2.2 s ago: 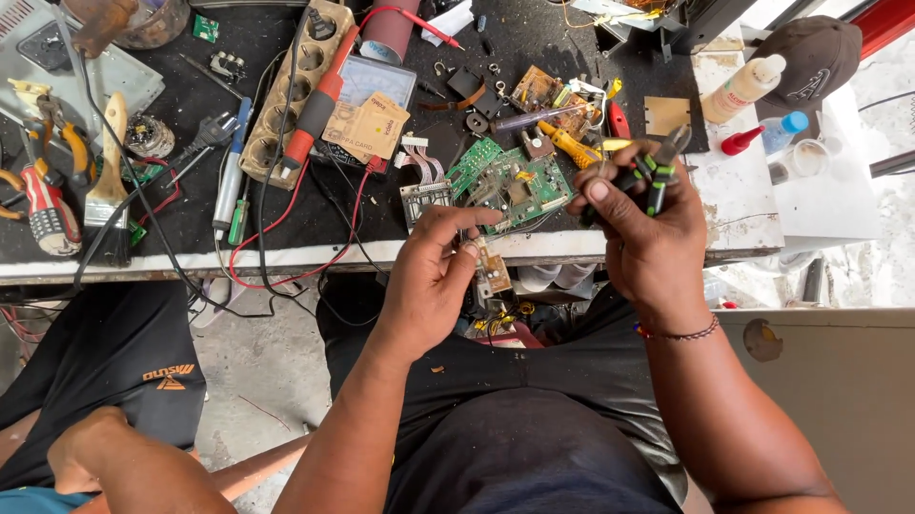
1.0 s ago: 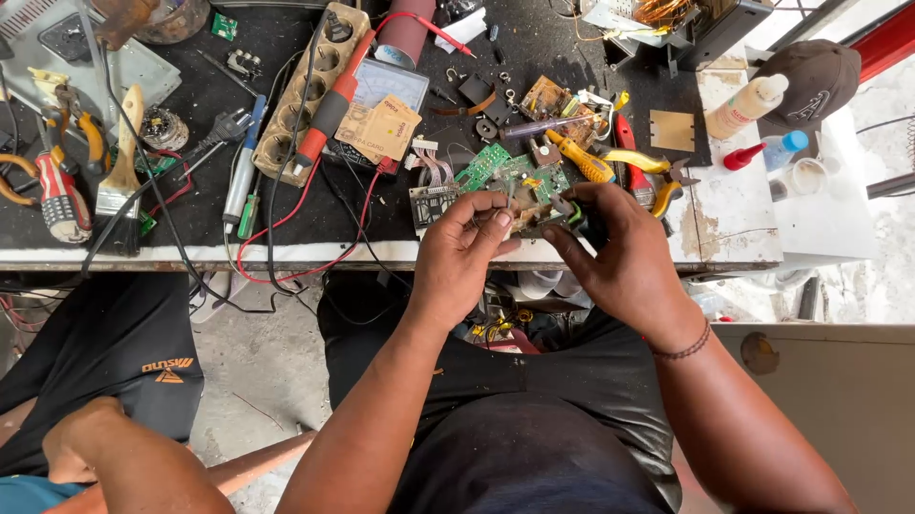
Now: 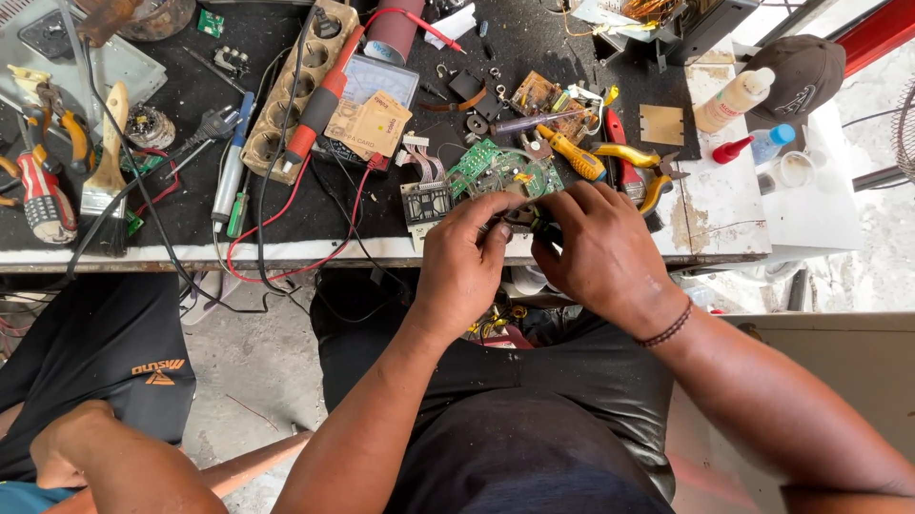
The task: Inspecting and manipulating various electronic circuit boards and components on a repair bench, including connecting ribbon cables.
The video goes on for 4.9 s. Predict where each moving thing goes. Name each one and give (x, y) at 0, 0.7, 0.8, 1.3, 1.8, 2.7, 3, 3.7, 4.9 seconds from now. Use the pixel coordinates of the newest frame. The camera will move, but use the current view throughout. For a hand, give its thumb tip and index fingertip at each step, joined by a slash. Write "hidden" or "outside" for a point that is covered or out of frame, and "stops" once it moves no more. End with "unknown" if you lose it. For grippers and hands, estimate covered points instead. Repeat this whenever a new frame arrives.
green and black cutting pliers: (538, 223) (532, 217) (532, 215) (538, 201) (537, 206) (547, 115) (416, 99) outside (658, 195)
small brown circuit board: (516, 216) (508, 211) (508, 210) (511, 194) (512, 192) (495, 194) (462, 189) hidden (591, 183)
left hand: (501, 224)/(519, 192) (495, 227)/(506, 187) (500, 227)/(505, 187) (496, 207)/(504, 169) (500, 211)/(503, 184) (483, 186)/(489, 173) (453, 189)/(454, 159) (399, 209)/(401, 203) (496, 135)/(492, 102)
right hand: (536, 239)/(544, 206) (528, 241)/(542, 207) (526, 242)/(541, 209) (525, 220)/(541, 200) (527, 225)/(541, 210) (502, 132)/(516, 116) (385, 126)/(397, 118) outside (601, 199)/(626, 183)

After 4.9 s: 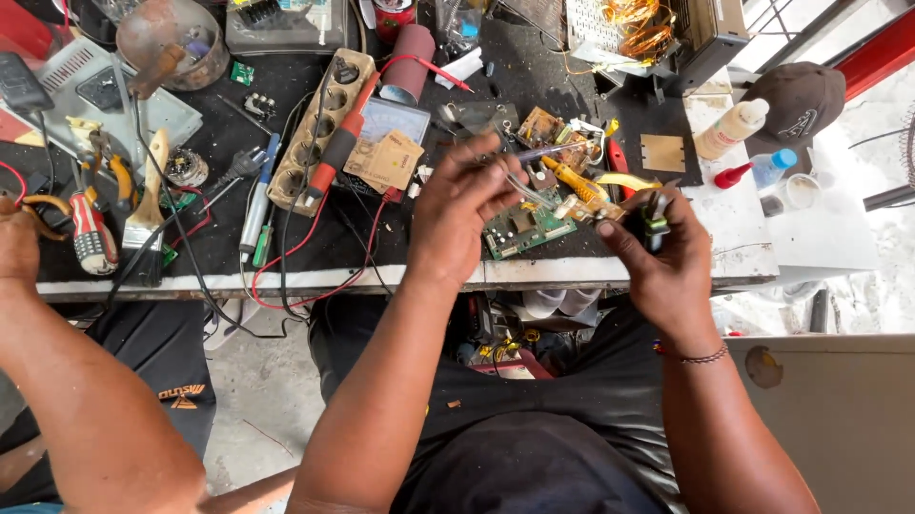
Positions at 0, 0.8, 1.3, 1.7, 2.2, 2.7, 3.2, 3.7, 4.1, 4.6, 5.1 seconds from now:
green and black cutting pliers: (653, 221) (778, 260) (581, 345) (532, 320) (534, 333) (538, 332) (561, 346) (552, 343) (591, 232) (515, 106) (520, 112)
small brown circuit board: (589, 210) (688, 257) (550, 373) hidden hidden hidden hidden hidden hidden hidden hidden
gray cable: (529, 190) (476, 241) (480, 371) (433, 322) hidden hidden hidden hidden hidden hidden hidden
black and white module with ribbon cable: (430, 235) (430, 235) (430, 235) (430, 235) (430, 235) (430, 235) (431, 238) (424, 232) (431, 214) stops
left hand: (498, 169)/(493, 139) (458, 248)/(466, 246) (458, 382)/(454, 383) (429, 334)/(421, 352) (443, 349)/(437, 356) (489, 359)/(493, 343) (469, 254)/(420, 206) (447, 245)/(416, 202) (451, 221)/(417, 185) (453, 226)/(411, 188) (460, 230)/(422, 187)
right hand: (599, 225)/(623, 210) (706, 273)/(734, 253) (561, 368)/(561, 353) (514, 304)/(514, 307) (524, 321)/(525, 324) (516, 324)/(530, 320) (542, 362)/(538, 343) (533, 360)/(527, 336) (575, 247)/(576, 219) (513, 119)/(504, 95) (494, 155)/(495, 138)

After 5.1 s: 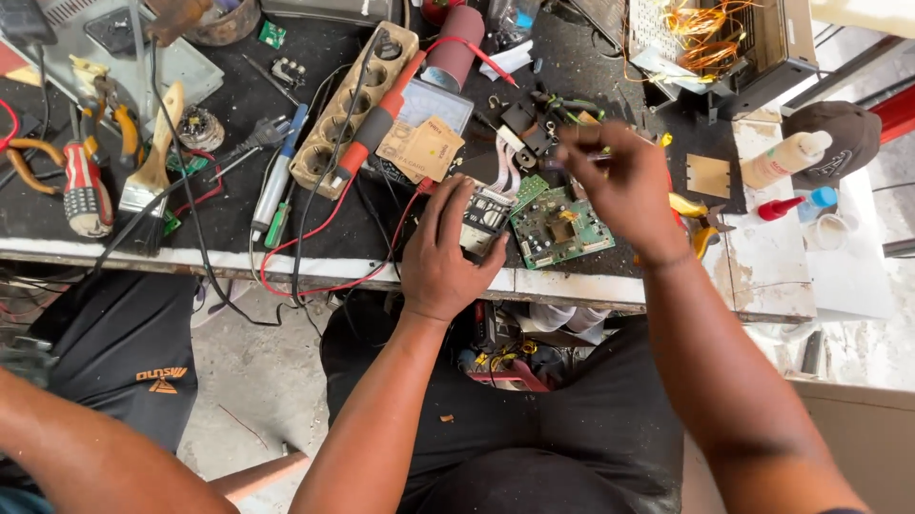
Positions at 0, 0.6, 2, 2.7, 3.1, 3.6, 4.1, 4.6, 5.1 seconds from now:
green and black cutting pliers: (565, 111) (565, 111) (565, 111) (565, 111) (565, 111) (565, 111) (564, 114) (605, 105) (692, 207)
right hand: (554, 157)/(556, 139) (596, 247)/(593, 228) (580, 244)/(582, 226) (585, 253)/(590, 239) (596, 244)/(600, 228) (607, 154)/(604, 126) (568, 133)/(580, 126) (621, 122)/(623, 113) (694, 221)/(701, 214)

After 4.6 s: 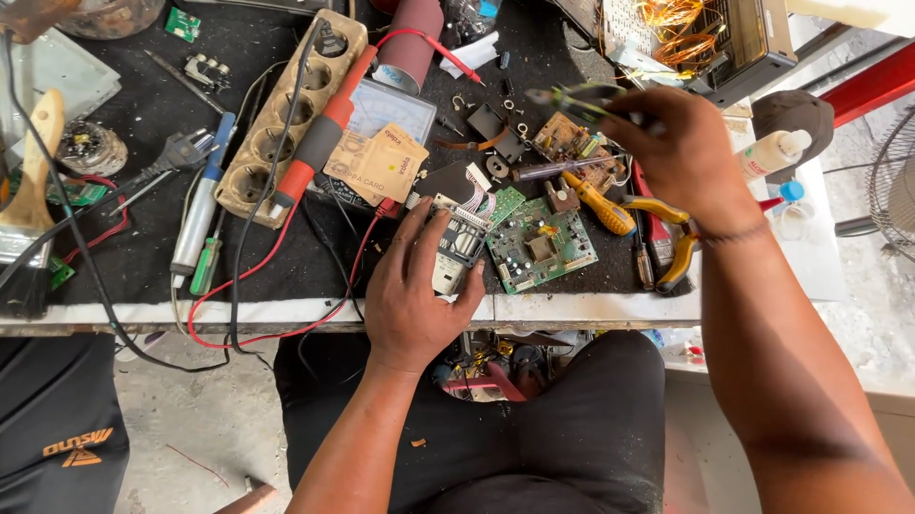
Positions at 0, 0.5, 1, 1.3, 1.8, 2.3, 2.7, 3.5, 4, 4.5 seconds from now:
green and black cutting pliers: (586, 104) (680, 215) (688, 216) stops
black and white module with ribbon cable: (456, 247) (460, 250) (460, 246) (457, 249) (458, 250) (459, 250) (459, 250) (444, 224) stops
ferrite core with yellow tape: hidden hidden hidden hidden (650, 141) (653, 134) (662, 137) (564, 274) (519, 274) (513, 276)
strip of yellow tape: hidden hidden hidden hidden hidden hidden hidden (543, 293) (460, 312) (468, 291)
left hand: (477, 262)/(444, 215) (482, 261)/(451, 216) (481, 261)/(452, 215) (480, 260)/(448, 215) (479, 261)/(448, 216) (479, 261)/(449, 217) (479, 261)/(448, 217) (524, 320)/(482, 249) (489, 289)/(496, 275) (483, 286)/(494, 282)
right hand: (604, 123)/(605, 113) (680, 228)/(686, 220) (665, 164)/(671, 147) (605, 131)/(595, 117) (621, 142)/(616, 135) (663, 109)/(657, 103) (672, 109)/(667, 87) (556, 284)/(565, 243) (513, 286)/(523, 239) (501, 300)/(513, 247)

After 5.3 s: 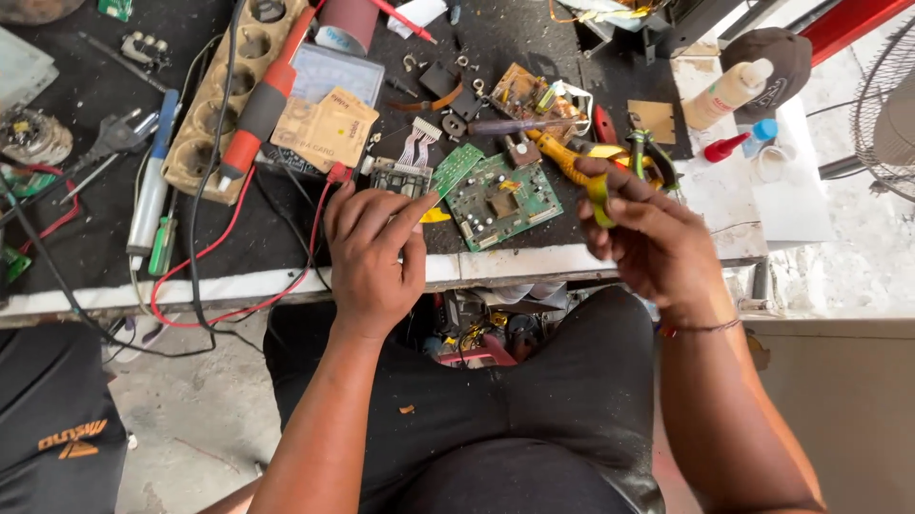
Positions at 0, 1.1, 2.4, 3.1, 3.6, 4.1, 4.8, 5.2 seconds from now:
ferrite core with yellow tape: (600, 200) (592, 87) hidden (603, 75) stops
ferrite core with yellow tape: hidden hidden hidden (595, 172) (559, 347) (553, 384) (633, 292) (637, 68)
strip of yellow tape: (435, 216) (437, 215) (441, 218) (407, 235) (492, 347) (490, 408) (249, 439) hidden
left hand: (413, 222)/(436, 199) (419, 220)/(423, 197) (416, 222)/(425, 205) (397, 240)/(412, 213) (532, 366)/(525, 340) (527, 397)/(529, 423) (258, 429)/(247, 421) (275, 462)/(262, 430)
right hand: (616, 211)/(584, 163) (587, 85)/(584, 92) (579, 106)/(574, 101) (598, 185)/(591, 161) (550, 370)/(559, 334) (545, 400)/(536, 367) (625, 307)/(617, 297) (623, 96)/(635, 65)

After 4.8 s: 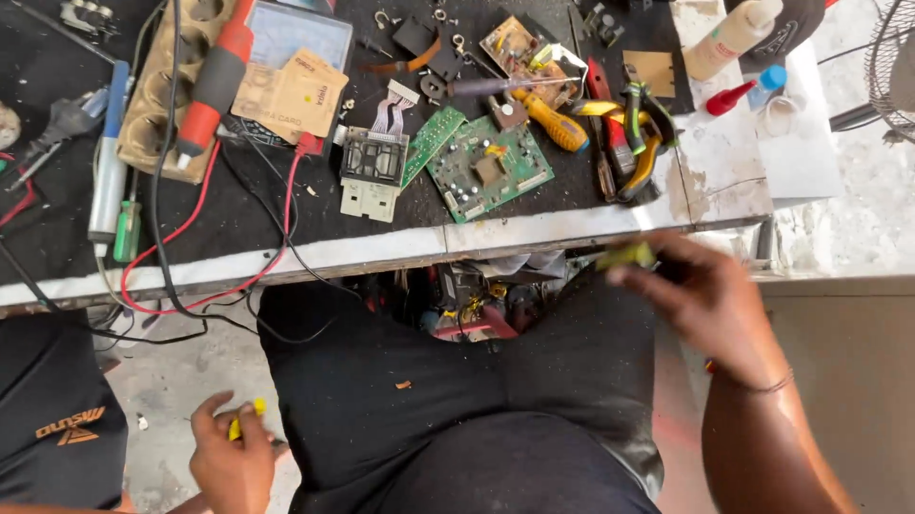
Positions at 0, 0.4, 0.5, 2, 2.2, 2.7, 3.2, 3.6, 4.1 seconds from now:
black and white module with ribbon cable: (372, 173) (372, 173) (372, 173) (369, 152) (350, 154) (365, 152) (383, 157) (389, 165) (399, 187)
narrow green circuit board: (430, 143) (430, 143) (430, 143) (422, 147) (417, 156) (471, 154) (498, 131) stops
ferrite core with yellow tape: (626, 257) (631, 10) (609, 9) (614, 19) stops
strip of yellow tape: (244, 418) hidden hidden (249, 439) (249, 439) (249, 439) (249, 439) hidden hidden
left hand: (252, 408)/(240, 401) (275, 438)/(260, 408) (277, 426)/(257, 402) (379, 171)/(353, 146) (360, 167)/(331, 137) (361, 185)/(386, 147) (395, 206)/(414, 176) (409, 211)/(423, 187) (385, 238)/(385, 209)
right hand: (617, 273)/(609, 263) (615, 43)/(629, 6) (606, 28)/outside (452, 154)/(426, 115) (442, 157)/(412, 122) (506, 154)/(510, 133) (530, 160)/(542, 142) (526, 154)/(538, 141) (546, 156)/(546, 146)

